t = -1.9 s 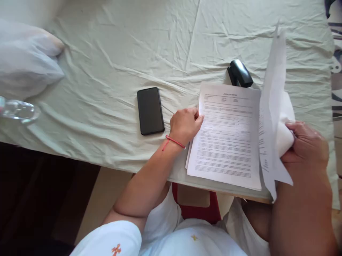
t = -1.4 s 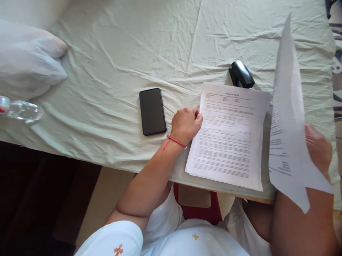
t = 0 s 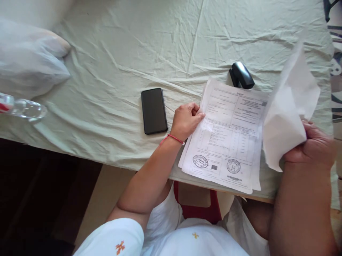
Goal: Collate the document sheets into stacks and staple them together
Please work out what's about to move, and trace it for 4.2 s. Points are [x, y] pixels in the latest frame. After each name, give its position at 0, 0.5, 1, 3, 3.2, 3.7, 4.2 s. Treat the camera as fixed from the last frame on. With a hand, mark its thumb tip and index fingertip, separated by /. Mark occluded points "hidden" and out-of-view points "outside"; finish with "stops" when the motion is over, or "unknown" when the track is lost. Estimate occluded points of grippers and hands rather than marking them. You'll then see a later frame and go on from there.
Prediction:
bunch of white sheets with blank top page: [289, 110] [265, 118] [241, 125] [274, 105] [252, 119] [243, 121] [238, 122]
printed text document sheets: hidden hidden hidden [222, 138] [201, 147] hidden hidden
left hand: [203, 115]/[200, 116] [204, 114]/[199, 115] [210, 115]/[199, 112] [204, 112]/[205, 109] [204, 112]/[206, 109] stops
right hand: [296, 122]/[303, 122] [283, 119]/[286, 123] [262, 127]/[266, 123] [271, 124]/[276, 119] [265, 125]/[273, 115] [262, 125]/[270, 114] [272, 120]/[277, 123]

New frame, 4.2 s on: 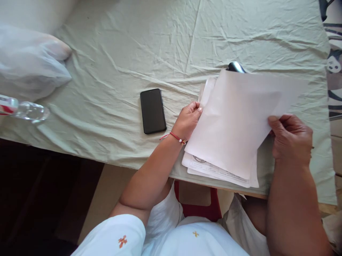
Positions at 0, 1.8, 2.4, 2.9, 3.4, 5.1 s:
bunch of white sheets with blank top page: [235, 121] [322, 136] [323, 148] [324, 149] hidden [293, 123]
left hand: [204, 109]/[204, 109] [203, 115]/[198, 118] [211, 127]/[196, 117] [202, 119]/[195, 118] [200, 113]/[200, 116] [233, 148]/[240, 140]
right hand: [268, 118]/[273, 121] [320, 119]/[324, 110] [313, 117]/[304, 107] [312, 117]/[301, 110] unknown

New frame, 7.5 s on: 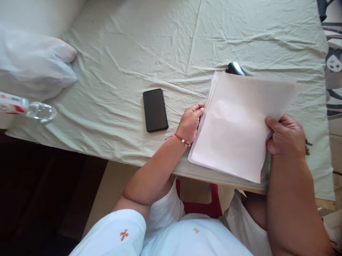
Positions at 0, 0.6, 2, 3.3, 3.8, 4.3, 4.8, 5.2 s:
bunch of white sheets with blank top page: [237, 124] [236, 125] [237, 125] [236, 126] [236, 126] [237, 125] [240, 127] [245, 130]
right hand: [264, 120]/[269, 112] [262, 120]/[266, 113] [265, 122]/[270, 115] [268, 116]/[277, 114] [269, 116]/[277, 114] [273, 115]/[281, 116] [273, 114]/[276, 114] [279, 115]/[282, 116]

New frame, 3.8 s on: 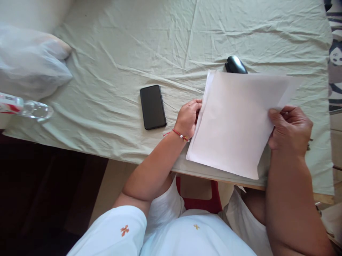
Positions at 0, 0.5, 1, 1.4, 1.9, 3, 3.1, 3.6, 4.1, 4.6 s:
bunch of white sheets with blank top page: [235, 122] [237, 121] [239, 123] [244, 126] [246, 126] [239, 126] [239, 127] [232, 115] [234, 116] [231, 116]
left hand: [204, 107]/[206, 104] [206, 104]/[208, 105] [207, 105]/[211, 104] [205, 105]/[209, 105] [210, 108]/[212, 106] [209, 100]/[211, 108] [209, 104]/[211, 108] [209, 101]/[209, 101] [205, 98]/[203, 99] [199, 101]/[197, 102]
right hand: [269, 111]/[278, 109] [274, 110]/[281, 111] [273, 109]/[276, 109] [279, 110]/[283, 111] [280, 110]/[284, 112] [272, 109]/[276, 110] [272, 109]/[275, 110] [263, 109]/[278, 100] [257, 113]/[255, 112] [267, 117]/[264, 110]

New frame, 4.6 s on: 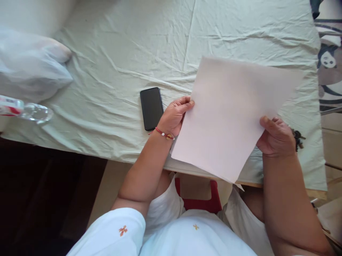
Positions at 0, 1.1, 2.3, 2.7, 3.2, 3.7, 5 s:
bunch of white sheets with blank top page: [227, 116] [258, 106] [242, 111] [228, 108] [230, 110] [233, 108] [241, 106]
left hand: [197, 103]/[195, 103] [214, 122]/[207, 125] [203, 91]/[215, 111] [212, 108]/[212, 111] [212, 116]/[210, 111] [204, 105]/[209, 105] [207, 103]/[209, 102]
right hand: [260, 117]/[258, 110] [273, 110]/[280, 106] [260, 111]/[262, 104] [255, 110]/[259, 114] [252, 113]/[260, 114] [254, 114]/[257, 112] [263, 112]/[268, 111]

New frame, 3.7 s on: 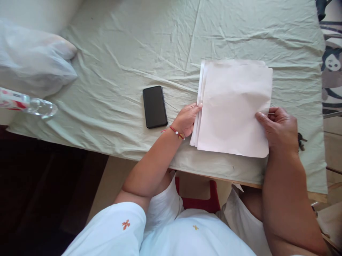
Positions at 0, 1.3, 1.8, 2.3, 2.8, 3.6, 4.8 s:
bunch of white sheets with blank top page: [235, 108] [243, 106] [240, 108] [238, 109] [242, 109] stops
left hand: [206, 104]/[211, 104] [209, 102]/[211, 102] [205, 109]/[202, 115] [210, 114]/[208, 110] [204, 110]/[201, 101] [204, 109]/[204, 105] [204, 114]/[197, 101]
right hand: [255, 115]/[259, 113] [264, 113]/[270, 112] [262, 114]/[265, 112] unknown

